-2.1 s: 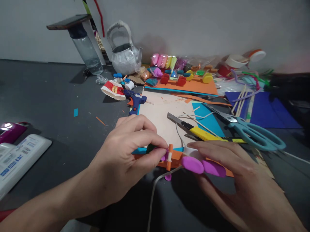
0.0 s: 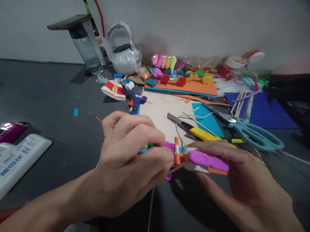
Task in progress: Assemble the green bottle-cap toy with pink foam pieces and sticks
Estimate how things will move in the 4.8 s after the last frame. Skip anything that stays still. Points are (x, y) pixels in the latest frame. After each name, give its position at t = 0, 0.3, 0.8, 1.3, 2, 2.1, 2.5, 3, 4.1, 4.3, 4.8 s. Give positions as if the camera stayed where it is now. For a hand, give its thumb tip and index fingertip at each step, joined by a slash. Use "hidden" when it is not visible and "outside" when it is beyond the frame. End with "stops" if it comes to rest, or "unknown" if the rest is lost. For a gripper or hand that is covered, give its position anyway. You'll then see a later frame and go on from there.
bottle-cap toy with green and white wheels and pink pieces: (182, 158) (186, 157) (185, 157) (187, 155) (172, 155) (170, 158) (165, 177) (163, 173) (164, 175) stops
left hand: (164, 155)/(166, 162) (168, 158)/(174, 151) (165, 153)/(170, 157) (174, 174)/(174, 129) (147, 119)/(164, 128) (147, 118)/(164, 131) (155, 128)/(173, 143) (167, 131)/(174, 144) (165, 130)/(175, 145) (165, 131)/(176, 147) (171, 133)/(177, 146)
right hand: (197, 167)/(198, 148) (200, 166)/(202, 147) (200, 168)/(202, 149) (202, 169)/(206, 147) (181, 176)/(187, 144) (183, 181)/(184, 147) (183, 163)/(182, 161) (175, 158)/(176, 167) (175, 164)/(170, 164) (177, 164)/(168, 162) (174, 157)/(186, 174)

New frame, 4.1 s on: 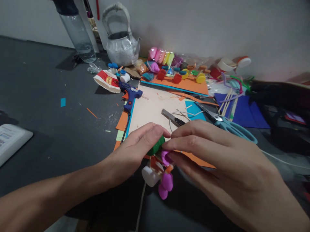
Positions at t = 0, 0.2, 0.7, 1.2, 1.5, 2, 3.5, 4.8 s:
bottle-cap toy with green and white wheels and pink pieces: (160, 166) (160, 167) (161, 168) (161, 167) (158, 166) (161, 167) (159, 167) (160, 180)
left hand: (163, 123)/(171, 138) (163, 123)/(172, 140) (169, 126)/(173, 139) (173, 127)/(171, 142) (160, 125)/(167, 138) (162, 126)/(170, 140) (154, 117)/(169, 136) (167, 129)/(185, 153)
right hand: (171, 156)/(166, 156) (174, 156)/(164, 154) (170, 149)/(181, 165) (172, 152)/(179, 166) (174, 152)/(175, 157) (171, 151)/(179, 170) (188, 164)/(171, 161) (175, 165)/(174, 179)

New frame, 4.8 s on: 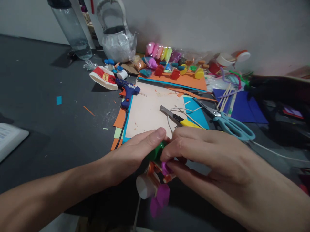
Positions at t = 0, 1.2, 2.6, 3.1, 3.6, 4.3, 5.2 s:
bottle-cap toy with green and white wheels and pink pieces: (157, 175) (153, 147) (170, 144) (170, 142) (169, 144) (176, 154) (175, 143)
left hand: (164, 125)/(182, 148) (135, 92)/(157, 115) (176, 151)/(167, 129) (177, 150)/(167, 129) (171, 151)/(169, 131) (168, 155)/(180, 132) (177, 153)/(167, 129)
right hand: (172, 160)/(171, 174) (166, 150)/(168, 147) (177, 140)/(177, 147) (179, 144)/(179, 140) (177, 139)/(173, 147) (183, 145)/(177, 147) (186, 149)/(178, 130)

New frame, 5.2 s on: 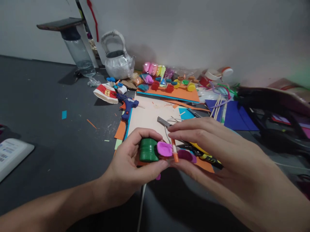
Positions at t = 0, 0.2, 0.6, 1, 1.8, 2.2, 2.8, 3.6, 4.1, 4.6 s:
bottle-cap toy with green and white wheels and pink pieces: (168, 153) (165, 150) (157, 145) (154, 145) (152, 146) (153, 146) (153, 147) (152, 148) (158, 144) (142, 147)
left hand: (170, 162)/(160, 141) (166, 156)/(163, 141) (155, 149)/(159, 139) (153, 143)/(154, 143) (150, 144)/(152, 145) (147, 141)/(143, 143) (146, 143)/(146, 144) (147, 149)/(148, 142) (149, 150)/(151, 142) (140, 110)/(153, 116)
right hand: (176, 159)/(169, 143) (171, 150)/(165, 142) (161, 142)/(156, 140) (160, 143)/(157, 143) (158, 144)/(155, 145) (158, 143)/(155, 143) (158, 144)/(156, 145) (157, 147)/(153, 145) (172, 131)/(168, 126) (182, 133)/(178, 128)

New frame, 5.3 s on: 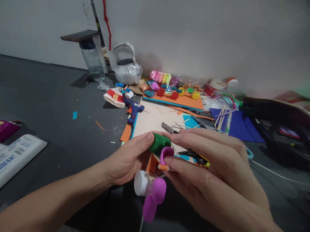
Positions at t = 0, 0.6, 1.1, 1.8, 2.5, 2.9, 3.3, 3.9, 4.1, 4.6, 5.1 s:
left hand: (159, 131)/(173, 137) (155, 130)/(172, 138) (156, 130)/(173, 139) (156, 132)/(173, 139) (154, 131)/(173, 133) (163, 143)/(175, 136) (161, 141)/(173, 136) (165, 141)/(176, 137) (161, 139)/(173, 136) stops
right hand: (170, 164)/(165, 162) (172, 162)/(174, 166) (171, 163)/(172, 161) (172, 161)/(172, 162) (180, 155)/(184, 168) (169, 160)/(174, 174) (173, 156)/(175, 171) (171, 159)/(172, 173) (173, 156)/(173, 168) (172, 158)/(173, 162) (174, 161)/(174, 167)

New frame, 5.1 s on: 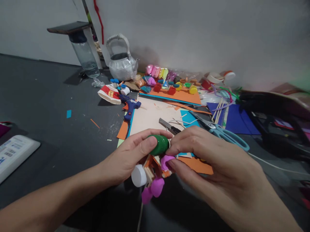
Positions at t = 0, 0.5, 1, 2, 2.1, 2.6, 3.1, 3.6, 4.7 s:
bottle-cap toy with green and white wheels and pink pieces: (155, 167) (147, 153) (145, 148) (145, 158) (145, 156) (147, 156) (145, 155) (147, 155) (148, 155)
yellow utility knife: (172, 129) (172, 129) (193, 140) (216, 154) (214, 158) (202, 161) (197, 164) (198, 162) (197, 164)
left hand: (158, 134)/(172, 137) (147, 118)/(161, 125) (149, 118)/(156, 117) (139, 139)/(162, 133) (139, 137)/(162, 132) (144, 134)/(164, 135) (144, 129)/(164, 133) (147, 131)/(164, 134) (147, 127)/(163, 132)
right hand: (169, 157)/(170, 163) (212, 131)/(209, 126) (213, 145)/(211, 142) (211, 156)/(210, 150) (209, 157)/(207, 153) (208, 160)/(204, 156) (205, 159)/(200, 157) (205, 159)/(200, 157) (206, 161)/(201, 160)

